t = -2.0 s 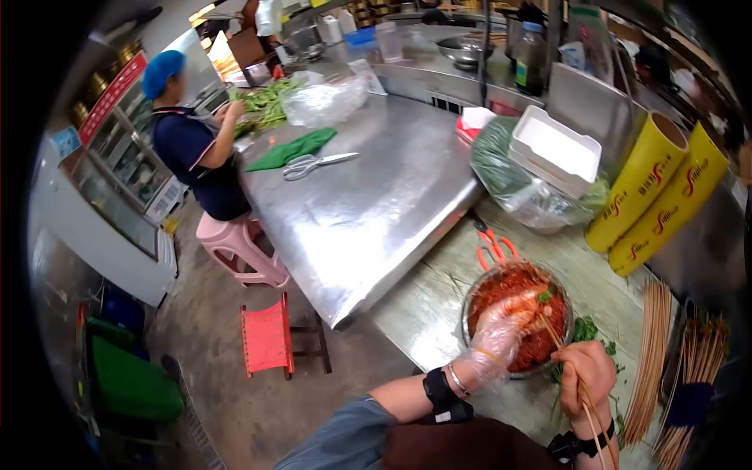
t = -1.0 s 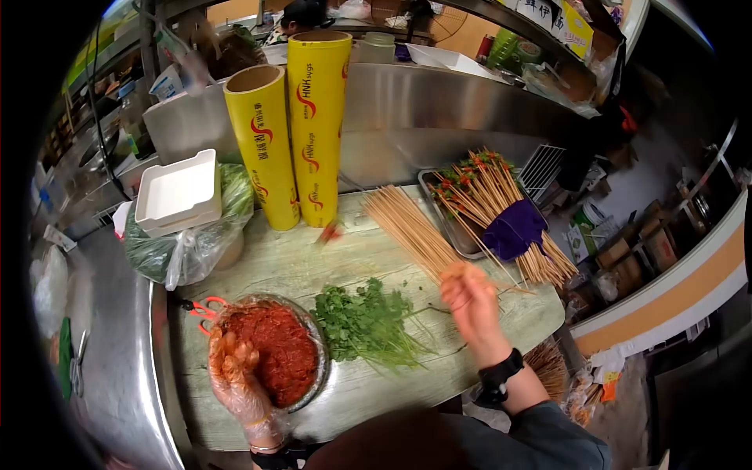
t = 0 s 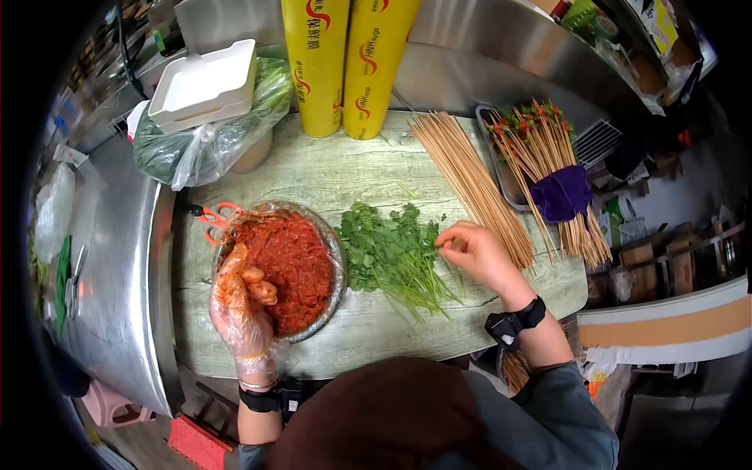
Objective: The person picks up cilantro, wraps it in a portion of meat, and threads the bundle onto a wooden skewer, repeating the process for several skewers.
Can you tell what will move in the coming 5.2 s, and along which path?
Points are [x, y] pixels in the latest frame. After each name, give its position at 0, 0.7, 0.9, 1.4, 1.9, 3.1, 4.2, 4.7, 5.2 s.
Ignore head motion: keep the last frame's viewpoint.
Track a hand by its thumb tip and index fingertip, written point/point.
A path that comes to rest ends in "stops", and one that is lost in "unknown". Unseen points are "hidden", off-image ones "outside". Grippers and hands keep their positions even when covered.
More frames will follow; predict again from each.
cilantro sprig: hidden [424, 276] [427, 256] [438, 229] [360, 268] [337, 276] [308, 289] [312, 285] [312, 295]
left hand: [233, 278]/[238, 252] [236, 277]/[241, 255] [236, 278]/[240, 256] [248, 278]/[247, 257] [360, 306]/[361, 281] [310, 287]/[309, 269] [293, 285]/[298, 272] [304, 309]/[303, 292] [274, 310]/[268, 262]
right hand: [443, 254]/[441, 243] [420, 290]/[418, 284] [433, 249]/[431, 243] [449, 202]/[441, 190] [355, 266]/[351, 250] [347, 284]/[346, 267] [332, 302]/[330, 295] [318, 295]/[316, 279] [328, 294]/[330, 284]

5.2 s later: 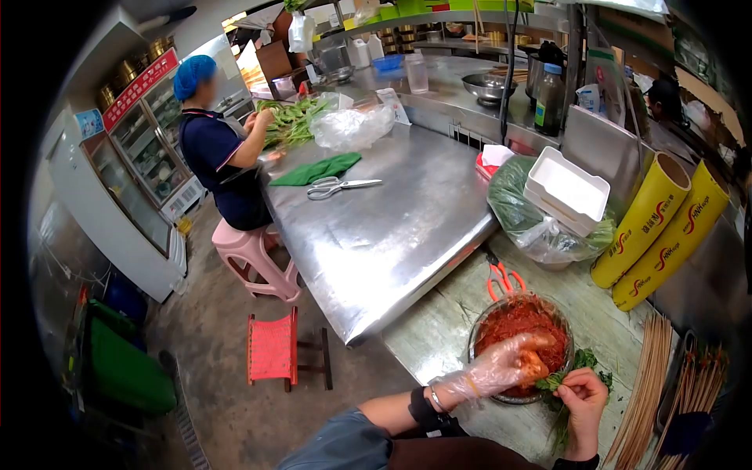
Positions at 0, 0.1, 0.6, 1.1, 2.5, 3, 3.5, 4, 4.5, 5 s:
cilantro sprig: [550, 382] [555, 385] [576, 405] [577, 409] [591, 408] [592, 408] [589, 407] stops
piece of red marinated meat: hidden hidden hidden hidden hidden hidden [512, 352] [517, 329] stops
left hand: [536, 372]/[547, 344] [525, 359]/[536, 334] [490, 330]/[497, 318] [489, 328]/[495, 314] [522, 357]/[529, 349] [526, 336]/[528, 330] [513, 354]/[522, 347] [506, 344]/[523, 333] [525, 333]/[528, 334] [521, 334]/[519, 330]
right hand: [558, 389]/[566, 384] [562, 392]/[569, 388] [583, 405]/[589, 404] [587, 406]/[593, 407] [596, 411]/[603, 409] [598, 413]/[603, 412] [595, 412]/[600, 410] stops

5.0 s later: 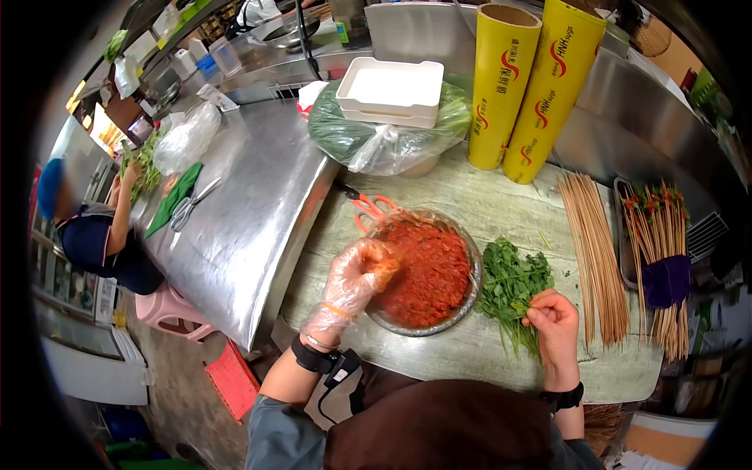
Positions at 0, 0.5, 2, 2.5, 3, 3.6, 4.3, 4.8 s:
cilantro sprig: [519, 310] [519, 310] [509, 308] [491, 297] [440, 289] stops
piece of red marinated meat: [383, 261] [387, 259] [398, 267] [404, 275] [433, 290] stops
left hand: [391, 264]/[388, 260] [386, 259]/[397, 261] [406, 267]/[410, 259] [409, 271]/[422, 266] [428, 286]/[440, 275] [425, 281]/[435, 271] stops
right hand: [530, 311]/[535, 308] [530, 310]/[534, 307] [515, 305]/[525, 303] [500, 300]/[507, 292] [449, 297]/[452, 291] [592, 261]/[598, 252] [608, 270]/[613, 271] [605, 276]/[612, 276]

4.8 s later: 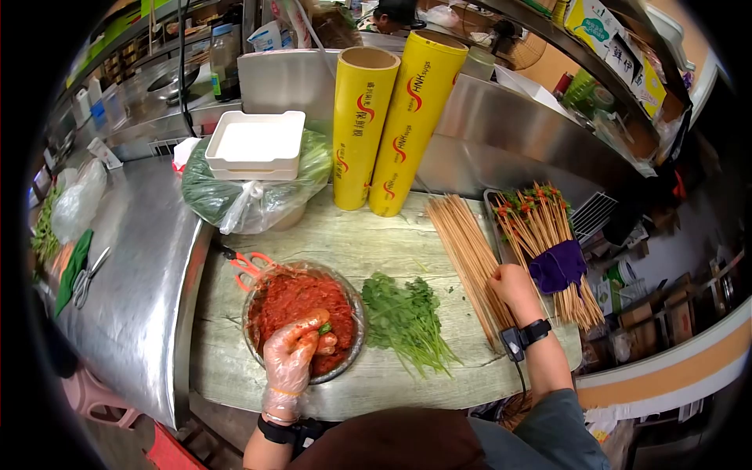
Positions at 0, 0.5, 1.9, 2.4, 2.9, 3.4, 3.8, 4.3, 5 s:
cilantro sprig: [324, 329] [302, 308] [341, 326] [341, 326] [336, 328] [301, 305] [290, 302] [296, 306] [454, 201]
piece of red marinated meat: [322, 333] [300, 312] [337, 332] [337, 332] [332, 332] [303, 310] [292, 308] [297, 312] [464, 198]
pair of wooden skewers: [484, 270] [469, 268] [437, 287] [449, 279] [448, 273] [451, 361] [432, 379] [406, 395] [517, 266]
left hand: [312, 335]/[318, 320] [294, 315]/[300, 298] [333, 337]/[336, 314] [323, 329]/[335, 317] [320, 332]/[332, 320] [301, 319]/[298, 299] [296, 317]/[301, 302] [289, 317]/[288, 300] [265, 320]/[252, 295]
right hand: [490, 281]/[497, 279] [475, 264]/[471, 265] [421, 275]/[403, 292] [408, 279]/[393, 295] [399, 278]/[386, 295] [380, 342]/[369, 338] [361, 354]/[353, 348] [325, 355]/[316, 346] [538, 286]/[526, 275]

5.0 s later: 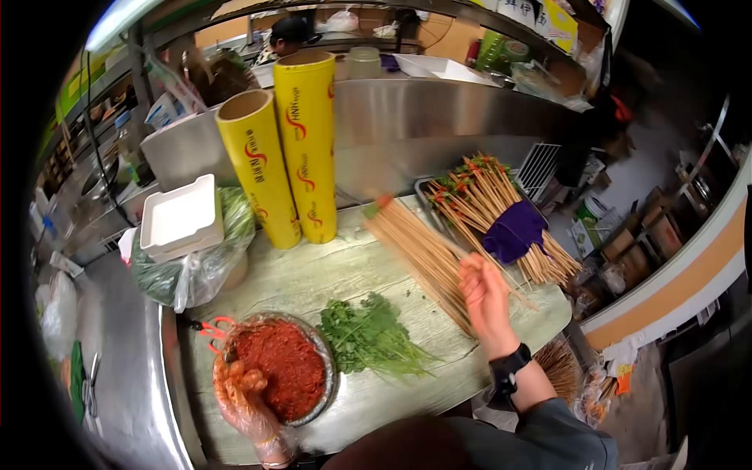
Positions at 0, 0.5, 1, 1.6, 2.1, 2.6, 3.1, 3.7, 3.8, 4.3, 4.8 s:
cilantro sprig: hidden hidden hidden hidden [392, 327] [400, 320] [410, 310] [405, 313] [405, 311] [417, 305] [416, 310]
left hand: [234, 381]/[218, 360] [234, 381]/[225, 359] [234, 380]/[230, 361] [235, 381]/[231, 362] stops
right hand: [487, 265]/[472, 258] [500, 232]/[484, 229] [414, 281]/[409, 283] [368, 310]/[365, 304] [414, 342]/[413, 336] [408, 329]/[410, 331] [417, 315]/[416, 315] [406, 324]/[418, 324] [409, 320]/[416, 320] [423, 309]/[426, 314] [423, 320]/[429, 317]

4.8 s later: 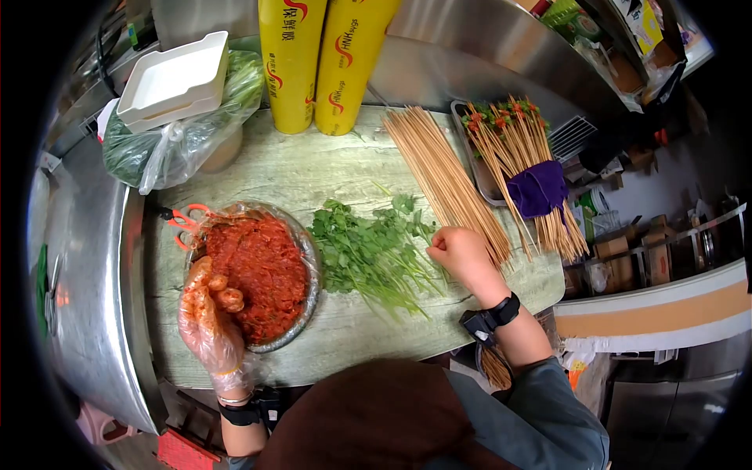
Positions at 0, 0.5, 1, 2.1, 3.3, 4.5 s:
cilantro sprig: [429, 237] [443, 231] [456, 191] [407, 235] [308, 282] [331, 328]
right hand: [431, 251]/[439, 249] [446, 239]/[449, 240] [460, 197]/[458, 198] [415, 232]/[409, 219] [324, 287]/[324, 267] [342, 326]/[338, 316]

